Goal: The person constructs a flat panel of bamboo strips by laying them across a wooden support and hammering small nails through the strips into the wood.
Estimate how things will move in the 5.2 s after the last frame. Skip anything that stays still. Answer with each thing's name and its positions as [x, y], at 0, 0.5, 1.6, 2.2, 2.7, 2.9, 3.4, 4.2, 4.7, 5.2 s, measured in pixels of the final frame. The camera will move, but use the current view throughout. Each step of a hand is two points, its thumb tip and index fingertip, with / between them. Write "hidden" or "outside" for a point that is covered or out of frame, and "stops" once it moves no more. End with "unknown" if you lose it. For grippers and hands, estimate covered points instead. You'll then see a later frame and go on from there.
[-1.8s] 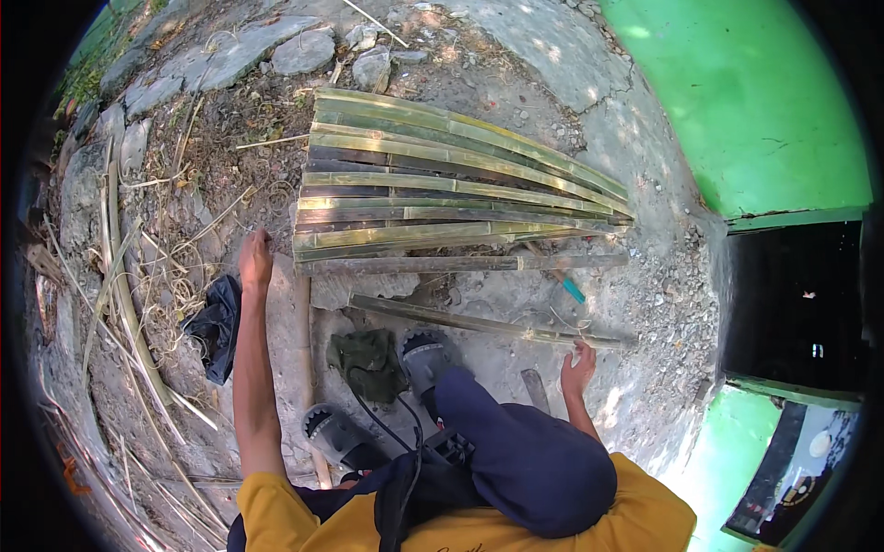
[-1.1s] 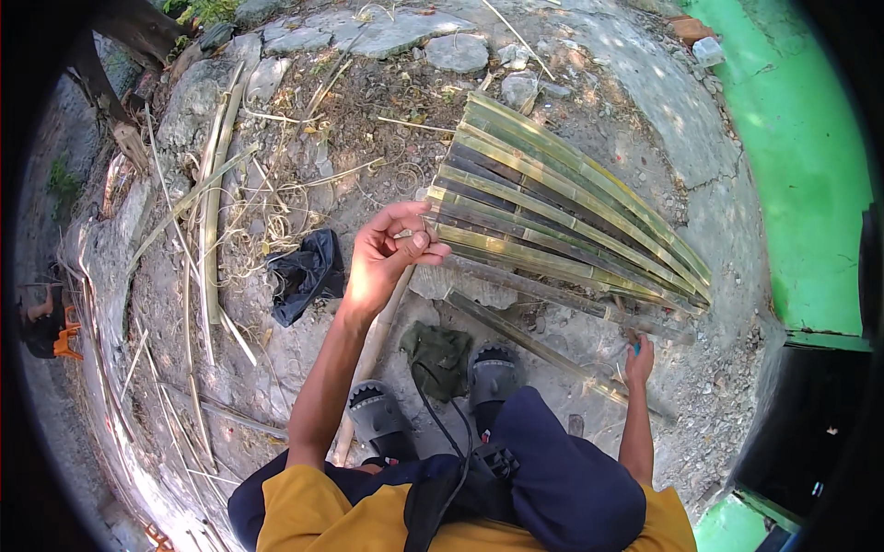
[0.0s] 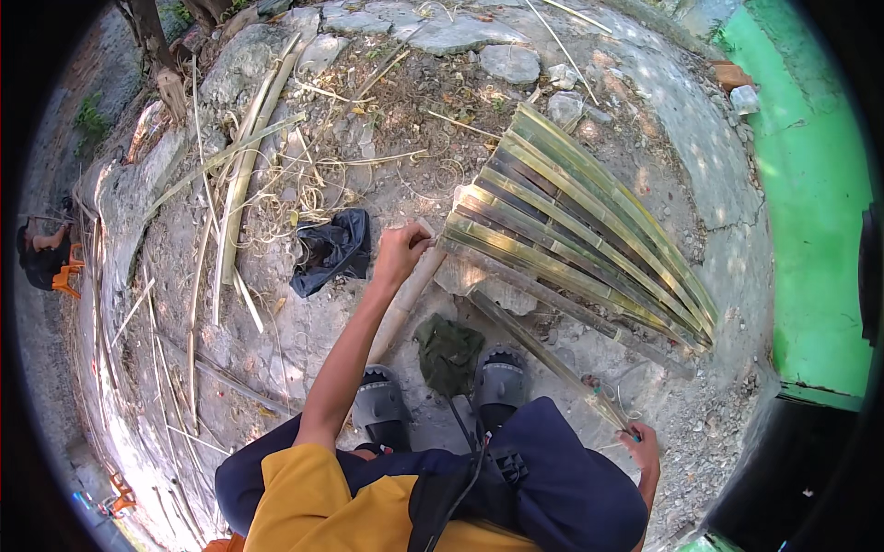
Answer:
hammer with wooden handle and teal ends: [613, 413] [532, 275] [465, 199] [457, 197] [460, 195] [457, 198] [483, 237] [482, 283] [486, 271] [485, 281]
dark bamboo strip with pale underside: [577, 312] [577, 312] [558, 304] stops
left hand: [430, 238]/[429, 231] [439, 239]/[443, 231] [453, 247]/[444, 217] [451, 251]/[438, 228] [453, 251]/[442, 235] [452, 247]/[447, 238] stops
right hand: [618, 431]/[624, 433] [533, 306]/[545, 310] [449, 237]/[463, 228] [452, 234]/[466, 225] [453, 234]/[467, 224] [450, 235]/[464, 224] [486, 256]/[488, 254] [491, 309]/[494, 290] [484, 286]/[489, 278] [484, 293]/[488, 285]

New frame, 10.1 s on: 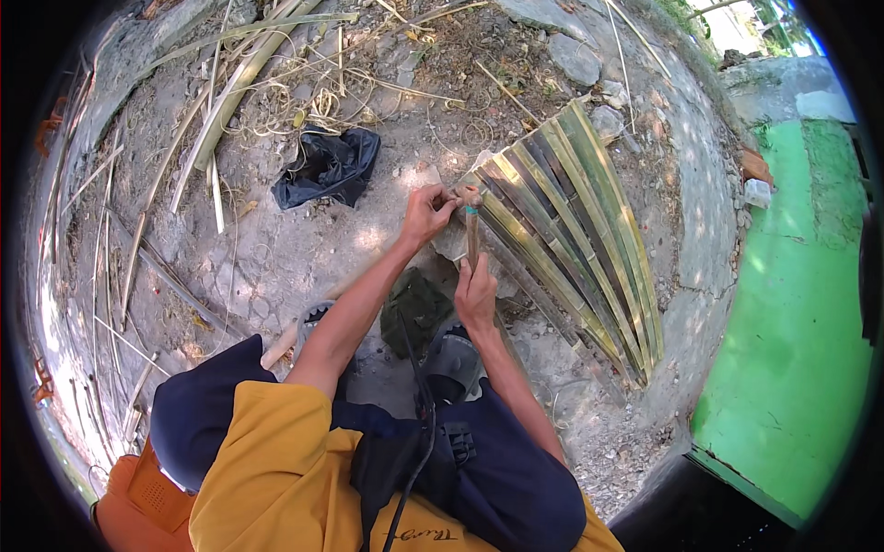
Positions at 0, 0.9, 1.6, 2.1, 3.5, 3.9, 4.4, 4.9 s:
hammer with wooden handle and teal ends: [472, 246] [490, 258] [476, 254] [474, 256] [478, 259] [468, 252] [474, 257] [545, 226]
dark bamboo strip with pale underside: [540, 298] [540, 303] [539, 298] [535, 292] [535, 295] [530, 295] [535, 295] [539, 280]
left hand: [453, 197]/[444, 202] [458, 204]/[448, 192] [456, 207]/[452, 190] [453, 206]/[447, 199] [455, 203]/[447, 199] [453, 204]/[444, 201] [456, 204]/[444, 201] [452, 205]/[448, 169]
right hand: [462, 262]/[469, 258] [479, 267]/[481, 264] [467, 262]/[471, 257] [463, 265]/[470, 260] [468, 258]/[474, 257] [461, 258]/[465, 259] [463, 261]/[466, 257] [539, 232]/[529, 236]

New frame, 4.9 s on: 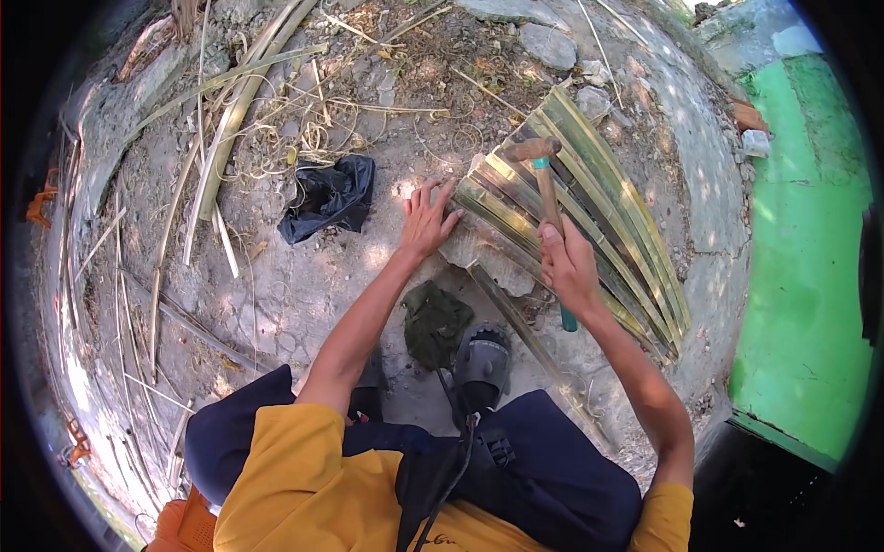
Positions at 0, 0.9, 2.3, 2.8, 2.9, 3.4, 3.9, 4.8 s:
hammer with wooden handle and teal ends: [551, 218] [467, 254] [525, 283] [538, 289] [545, 289] [541, 285] [550, 255] [551, 250]
left hand: [460, 210]/[450, 176] [448, 202]/[440, 215] [421, 187]/[420, 192] [474, 232]/[462, 225] [499, 257]/[488, 248] [505, 267]/[498, 261] [435, 195]/[434, 195] [438, 195]/[441, 195]
right hand: [546, 225]/[537, 230] [459, 259]/[463, 256] [517, 276]/[520, 278] [528, 286]/[532, 290] [532, 288]/[536, 291] [526, 282]/[534, 286] [533, 260]/[552, 249] [540, 259]/[551, 253]

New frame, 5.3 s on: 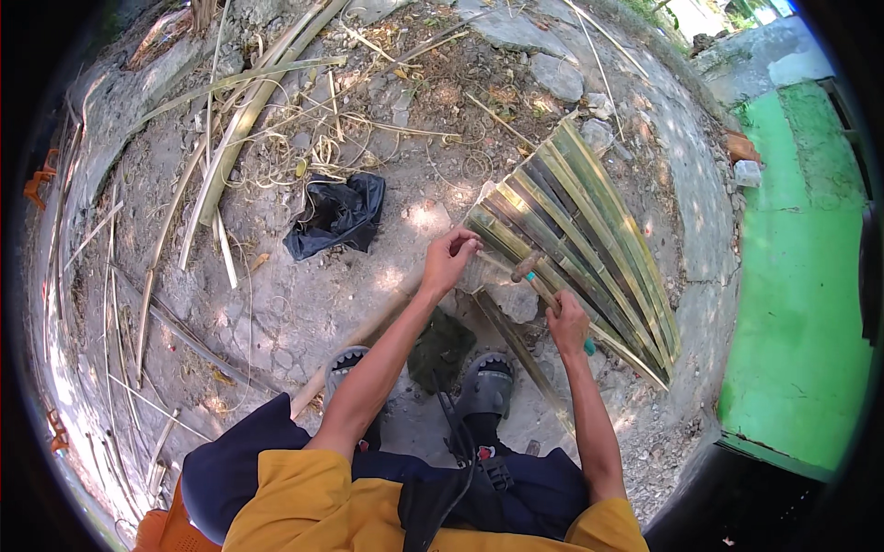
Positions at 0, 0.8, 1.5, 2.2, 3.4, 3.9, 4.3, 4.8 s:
hammer with wooden handle and teal ends: [551, 299] [544, 295] [520, 277] [529, 293] [505, 300] [517, 301] [532, 290] [536, 270]
small metal nail: hidden hidden hidden hidden hidden [481, 261] [493, 250] [503, 265]
left hand: [470, 234]/[475, 234] [469, 242]/[472, 242] [450, 218]/[451, 216] [471, 253]/[472, 247] [474, 260]/[477, 253] [477, 256]/[477, 250] [490, 244]/[491, 240] [494, 264]/[498, 254]
right hand: [549, 303]/[559, 294] [533, 299]/[542, 290] [509, 276]/[522, 263] [523, 297]/[534, 285] [504, 298]/[501, 293] [516, 295]/[506, 293] [513, 287]/[521, 279] [509, 261]/[528, 254]

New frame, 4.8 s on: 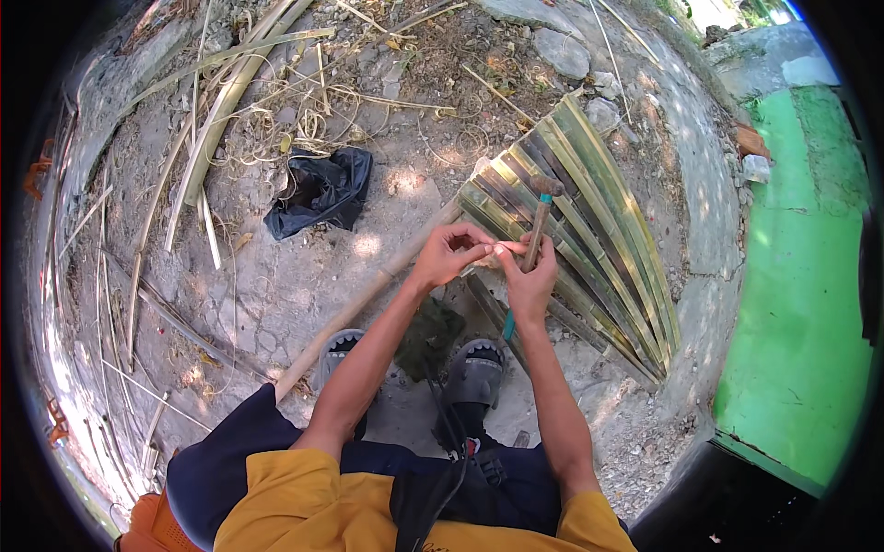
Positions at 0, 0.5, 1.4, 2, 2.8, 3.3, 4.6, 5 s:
hammer with wooden handle and teal ends: [530, 254] [499, 236] [485, 235] [500, 289] [495, 287] [507, 293] stops
small metal nail: [495, 247] [486, 245] [472, 241] [473, 249] [474, 249] [475, 249] hidden [479, 248]
left hand: [486, 245]/[490, 235] [449, 234]/[453, 214] [471, 244]/[472, 232] [473, 243]/[467, 241] stops
right hand: [501, 243]/[522, 236] [481, 243]/[497, 233] [472, 238]/[486, 226] [496, 288]/[498, 286] stops

